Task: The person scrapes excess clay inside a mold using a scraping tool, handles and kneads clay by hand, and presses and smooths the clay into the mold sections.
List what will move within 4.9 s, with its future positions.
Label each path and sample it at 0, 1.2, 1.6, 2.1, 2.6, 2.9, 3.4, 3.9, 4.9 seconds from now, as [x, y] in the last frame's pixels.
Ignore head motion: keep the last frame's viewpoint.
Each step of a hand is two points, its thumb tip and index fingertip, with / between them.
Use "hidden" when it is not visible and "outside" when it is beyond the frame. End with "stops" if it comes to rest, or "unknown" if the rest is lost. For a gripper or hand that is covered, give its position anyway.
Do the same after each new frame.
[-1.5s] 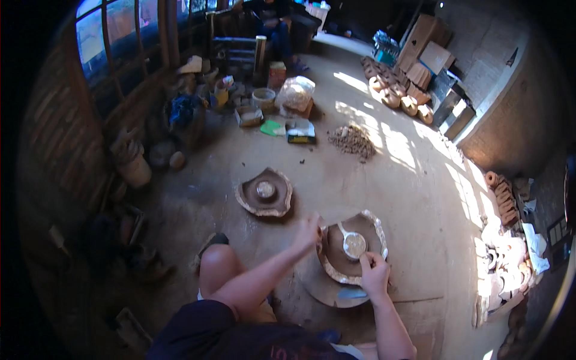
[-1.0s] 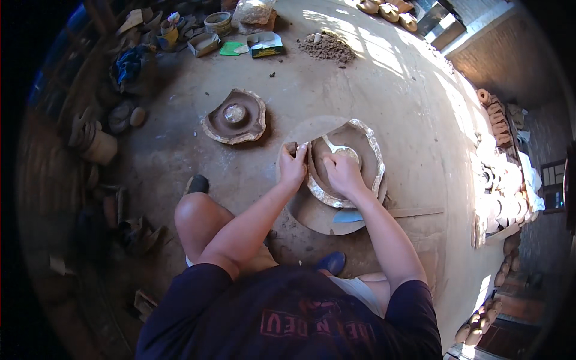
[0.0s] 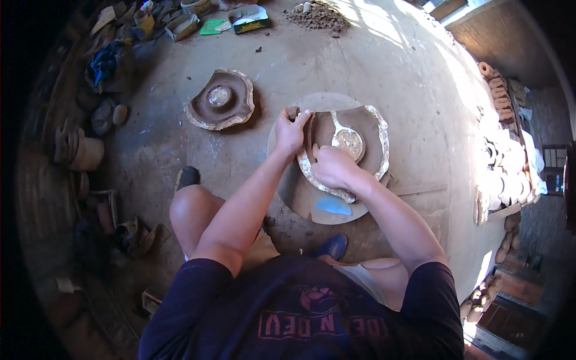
blue plastic scraper: [334, 206] [334, 206] [334, 206] [334, 206] [334, 206] [327, 207] [334, 157] [320, 105] [315, 161]
lump of brown clay: [292, 112] [281, 140] [287, 149] [288, 140] [284, 132] [284, 138] [286, 146] [289, 144] [293, 122]
left hand: [308, 111]/[301, 114] [293, 137]/[290, 139] [302, 145]/[292, 150] [302, 137]/[293, 142] [300, 129]/[292, 132] [295, 134]/[290, 138] [299, 146]/[291, 149] [298, 142]/[293, 145] [304, 119]/[305, 123]
right hand: [319, 167]/[320, 156] [316, 191]/[316, 177] [305, 163]/[302, 164] [333, 192]/[326, 172] [352, 219]/[341, 205] [340, 219]/[332, 197] [335, 155]/[332, 144] [326, 107]/[322, 100] [325, 160]/[315, 157]

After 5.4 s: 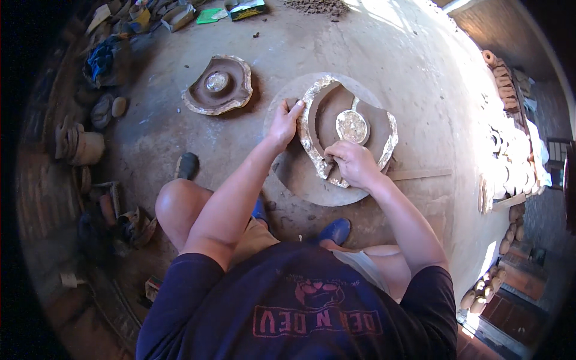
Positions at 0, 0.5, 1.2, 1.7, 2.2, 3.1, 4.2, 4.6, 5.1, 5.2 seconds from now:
blue plastic scraper: [329, 159] [336, 187] [367, 222] stops
lump of brown clay: [291, 103] [294, 116] [291, 129] [294, 126] [291, 118] [327, 215] [289, 125] [293, 124] [298, 118] [296, 120]
left hand: [303, 101]/[304, 105] [313, 119]/[302, 119] [302, 128]/[295, 133] [305, 128]/[297, 126] [301, 120]/[293, 117] [341, 199]/[327, 215] [301, 129]/[293, 122] [305, 126]/[297, 124] [309, 122]/[299, 119] [308, 123]/[298, 120]
right hand: [337, 158]/[329, 155] [343, 193]/[338, 184] [351, 138]/[351, 135] [321, 130]/[322, 134] [344, 170]/[337, 162] [334, 215]/[338, 199] [346, 160]/[339, 150] [339, 165]/[330, 157] [354, 177]/[342, 166] [360, 180]/[350, 169]

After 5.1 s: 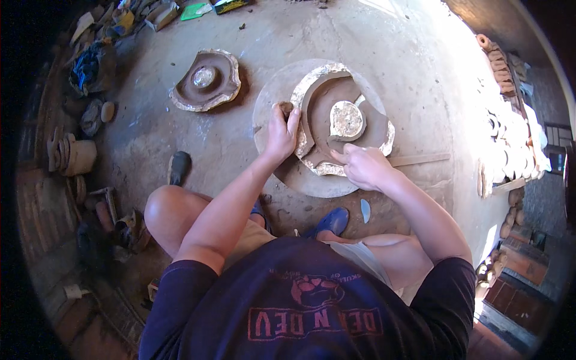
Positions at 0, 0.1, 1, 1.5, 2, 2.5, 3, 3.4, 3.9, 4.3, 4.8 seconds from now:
lump of brown clay: [286, 108] [284, 110] [277, 128] [277, 113] [277, 120] [275, 119] [314, 195] [344, 203] hidden hidden hidden
left hand: [297, 111]/[287, 108] [297, 112]/[286, 110] [293, 122]/[286, 125] [293, 112]/[281, 114] [293, 119]/[281, 119] [289, 117]/[280, 118] [328, 176]/[322, 194] [302, 111]/[288, 99] [267, 60]/[256, 56] [269, 86]/[250, 78] [288, 117]/[261, 109]
right hand: [349, 165]/[336, 154] [355, 169]/[344, 157] [348, 149]/[346, 135] [351, 188]/[348, 159] [358, 174]/[361, 144] [335, 161]/[329, 136] [322, 196]/[327, 185] [334, 207]/[334, 195] [417, 286]/[414, 281] [353, 329]/[348, 332] [352, 338]/[347, 340]

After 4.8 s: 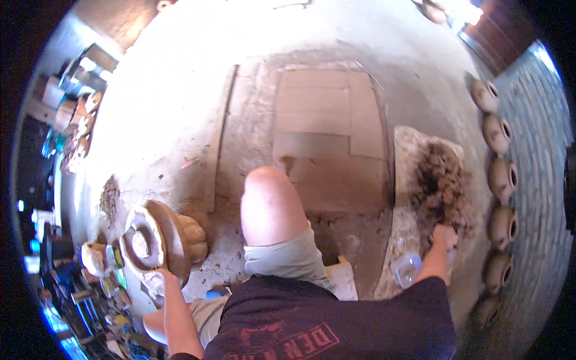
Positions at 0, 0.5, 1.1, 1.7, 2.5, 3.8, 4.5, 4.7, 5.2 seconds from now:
lump of brown clay: hidden hidden hidden hidden hidden [146, 297] [138, 289] [141, 290] [146, 293]
left hand: [153, 267]/[153, 277] [151, 262]/[150, 278] [144, 267]/[147, 271] [125, 246]/[129, 238] [136, 276]/[133, 251] [136, 295]/[125, 283] [131, 305]/[122, 288] [131, 301]/[125, 284] [136, 293]/[127, 285]
right hand: [447, 230]/[448, 236] [441, 230]/[447, 238] [437, 230]/[443, 230] [373, 146]/[381, 134] [158, 244]/[137, 247] [129, 282]/[133, 273] [130, 270]/[135, 268] [129, 275]/[132, 271] [136, 282]/[140, 278]

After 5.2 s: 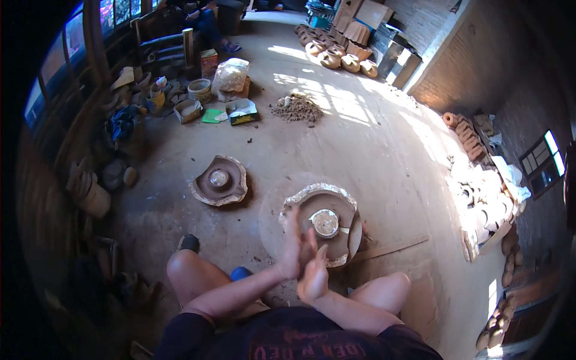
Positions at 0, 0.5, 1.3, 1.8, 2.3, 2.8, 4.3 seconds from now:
lump of brown clay: [308, 255] [292, 239] [310, 258] [322, 259] [307, 264] [309, 265] [367, 268]
left hand: [312, 247]/[303, 216] [294, 222]/[294, 224] [314, 256]/[307, 255] [313, 253]/[312, 237] [308, 244]/[313, 262] [315, 257]/[310, 261] [329, 180]/[321, 164]
right hand: [326, 246]/[308, 231] [295, 262]/[297, 244] [312, 261]/[315, 258] [329, 245]/[319, 249] [306, 266]/[313, 251] [310, 267]/[316, 259] [370, 259]/[365, 266]

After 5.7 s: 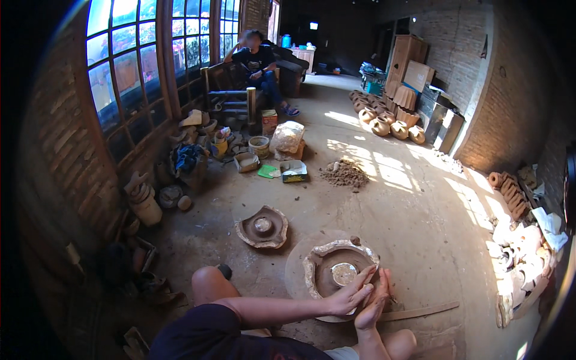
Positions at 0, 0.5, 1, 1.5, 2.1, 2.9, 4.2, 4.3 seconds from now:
lump of brown clay: [372, 286] [352, 291] [342, 300] [355, 294] [351, 306] [367, 287] [363, 314] [357, 313]
left hand: [367, 284]/[374, 271] [326, 186]/[318, 155] outside unknown
right hand: [385, 294]/[378, 272] [353, 284]/[340, 292] [340, 296]/[333, 304] [360, 291]/[355, 289] [346, 298]/[342, 302] [367, 284]/[367, 278] [355, 321]/[360, 311] [350, 319]/[356, 308]

